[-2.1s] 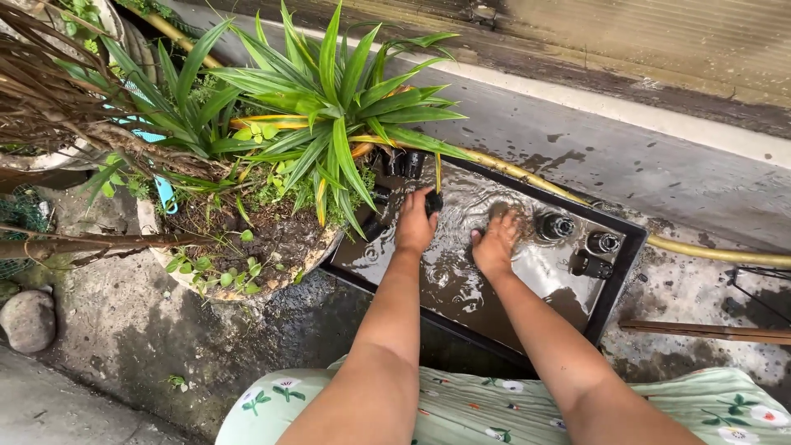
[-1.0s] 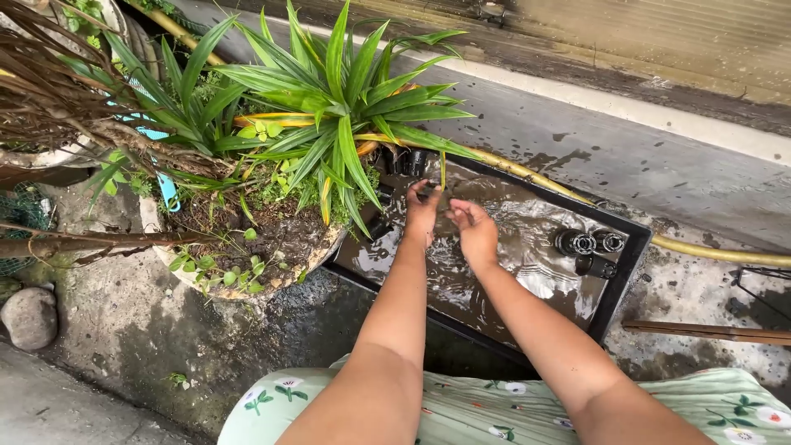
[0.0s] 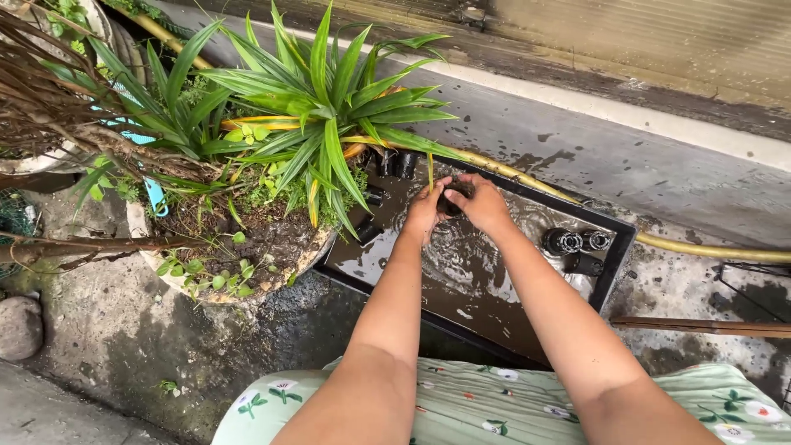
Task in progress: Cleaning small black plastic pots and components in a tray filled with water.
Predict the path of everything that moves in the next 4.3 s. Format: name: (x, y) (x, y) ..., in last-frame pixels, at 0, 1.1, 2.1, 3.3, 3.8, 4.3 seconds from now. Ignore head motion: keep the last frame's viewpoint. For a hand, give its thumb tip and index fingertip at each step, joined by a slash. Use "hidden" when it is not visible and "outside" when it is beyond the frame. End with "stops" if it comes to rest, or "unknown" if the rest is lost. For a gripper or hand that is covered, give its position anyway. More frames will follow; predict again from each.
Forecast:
small black plastic net pot: (454, 198) (581, 246) (545, 226) stops
small black plastic net pot: (597, 241) hidden (593, 238) (428, 206) (432, 204) (429, 199)
left hand: (440, 181)/(449, 178) (560, 225)/(547, 225) (533, 209)/(518, 209) (432, 218)/(424, 199) (437, 215)/(424, 195) (427, 186)/(436, 193)
right hand: (446, 194)/(457, 180) (549, 252)/(571, 229) (587, 241)/(601, 229) (456, 198)/(449, 186) (458, 192)/(447, 178) (463, 195)/(455, 179)

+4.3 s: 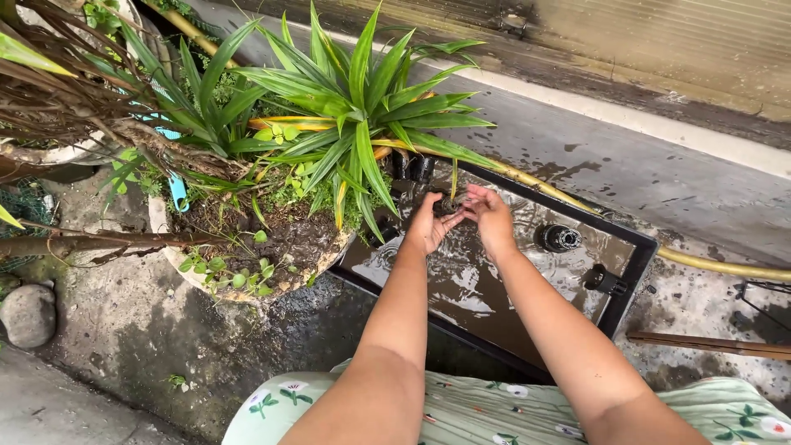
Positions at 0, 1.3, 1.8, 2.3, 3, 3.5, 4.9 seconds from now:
small black plastic net pot: (445, 206) (443, 195) (438, 193) (432, 186) (442, 201) (446, 201) (532, 219)
left hand: (443, 192)/(451, 200) (434, 181)/(445, 189) (427, 177)/(440, 192) (431, 177)/(422, 188) (435, 189)/(438, 189) (439, 188)/(452, 194) (541, 266)/(515, 226)
right hand: (478, 203)/(471, 186) (509, 227)/(520, 221) (499, 218)/(512, 217) (430, 218)/(427, 209) (475, 200)/(469, 195) (497, 200)/(498, 214) (516, 224)/(548, 205)

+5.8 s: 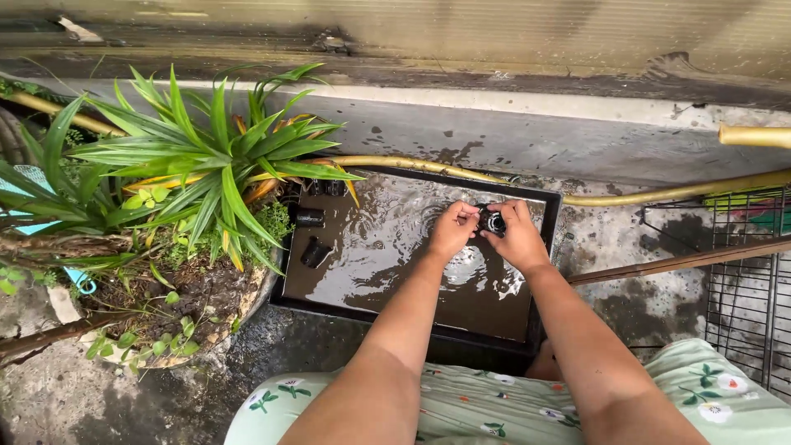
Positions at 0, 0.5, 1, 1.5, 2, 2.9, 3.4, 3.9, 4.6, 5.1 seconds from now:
small black plastic net pot: hidden hidden (425, 229) (365, 218) (363, 211) (359, 208) (362, 209) (370, 212) (362, 210) (365, 204)
left hand: (478, 216)/(479, 212) (475, 213)/(473, 215) (410, 196)/(417, 196) (385, 222)/(350, 190) (373, 222)/(361, 197) (371, 215)/(350, 192) (358, 202)/(368, 199) (359, 209)/(366, 209) (352, 211)/(362, 213) (352, 194)/(353, 196)
right hand: (484, 233)/(490, 208) (482, 241)/(508, 194) (405, 232)/(428, 219) (434, 217)/(437, 212) (432, 217)/(437, 210) (422, 208)/(432, 189) (413, 207)/(413, 190) (395, 200)/(385, 187) (420, 209)/(432, 196) (408, 201)/(416, 185)

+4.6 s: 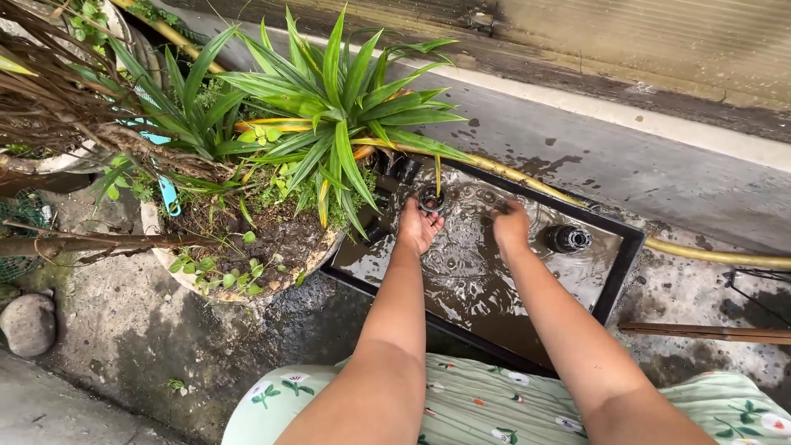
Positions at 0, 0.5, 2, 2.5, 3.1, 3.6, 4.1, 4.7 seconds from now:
small black plastic net pot: (430, 200) (438, 194) (510, 211) (582, 242) stops
small black plastic net pot: (374, 230) (374, 230) (374, 230) (374, 230) (374, 230) (370, 237) (421, 215) (424, 207)
left hand: (419, 199)/(428, 203) (427, 181)/(427, 184) (498, 184)/(499, 197) (566, 230)/(569, 224) (590, 242)/(572, 228) (415, 230)/(392, 198) (423, 228)/(416, 207) (433, 198)/(421, 202)
right hand: (487, 213)/(502, 203) (480, 201)/(491, 188) (504, 225)/(511, 199) (577, 256)/(587, 231) (573, 253)/(584, 228) (489, 217)/(498, 205) (452, 217)/(447, 209) (457, 205)/(448, 196)

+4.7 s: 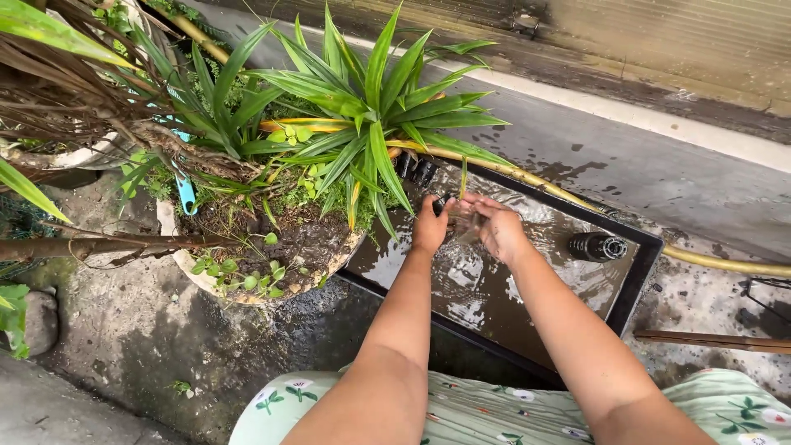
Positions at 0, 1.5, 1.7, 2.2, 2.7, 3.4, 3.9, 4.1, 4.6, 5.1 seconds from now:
small black plastic net pot: (441, 206) (479, 231) (485, 229) (468, 217) (465, 210) (471, 211) (484, 214) (477, 216) (459, 209) (446, 200)
left hand: (452, 197)/(438, 202) (465, 233)/(466, 204) (480, 241)/(489, 212) (475, 226)/(471, 203) (465, 219)/(466, 195) (477, 222)/(471, 199) (485, 223)/(482, 204) (482, 225)/(477, 205) (447, 188)/(447, 197) (440, 182)/(440, 190)
right hand: (476, 205)/(467, 196) (478, 248)/(483, 222) (484, 239)/(491, 218) (486, 207)/(477, 201) (488, 214)/(480, 201) (478, 201)/(480, 193) (496, 204)/(495, 208) (514, 212)/(519, 213) (504, 200)/(505, 194) (484, 191)/(478, 183)

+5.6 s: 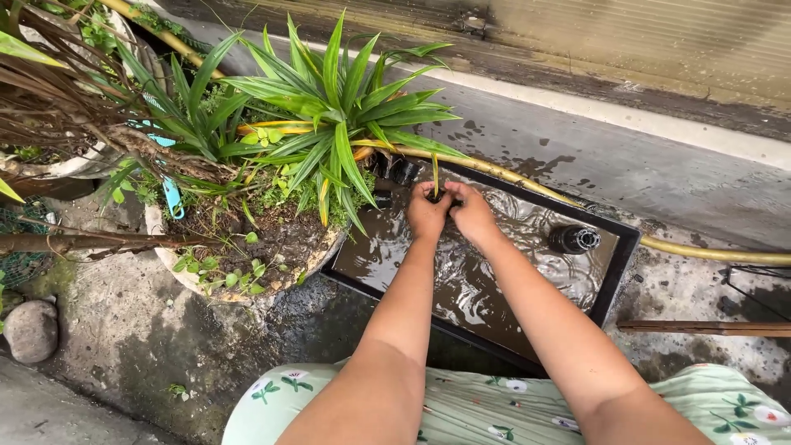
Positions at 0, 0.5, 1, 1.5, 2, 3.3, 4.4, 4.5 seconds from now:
small black plastic net pot: (439, 197) (487, 227) (580, 236) (583, 236) stops
small black plastic net pot: (381, 199) (381, 199) (381, 199) (381, 199) (375, 195) (441, 209) (438, 203) (437, 204)
left hand: (452, 189)/(435, 186) (460, 199)/(465, 193) (562, 252)/(582, 218) (555, 257)/(579, 214) (386, 216)/(381, 192) (440, 193)/(435, 193) (430, 181)/(429, 199) (430, 182)/(429, 201)
right hand: (451, 212)/(444, 185) (475, 235)/(494, 213) (559, 242)/(590, 227) (550, 248)/(598, 222) (501, 228)/(511, 225) (514, 233)/(527, 238) (504, 228)/(511, 223) (499, 225)/(495, 219)

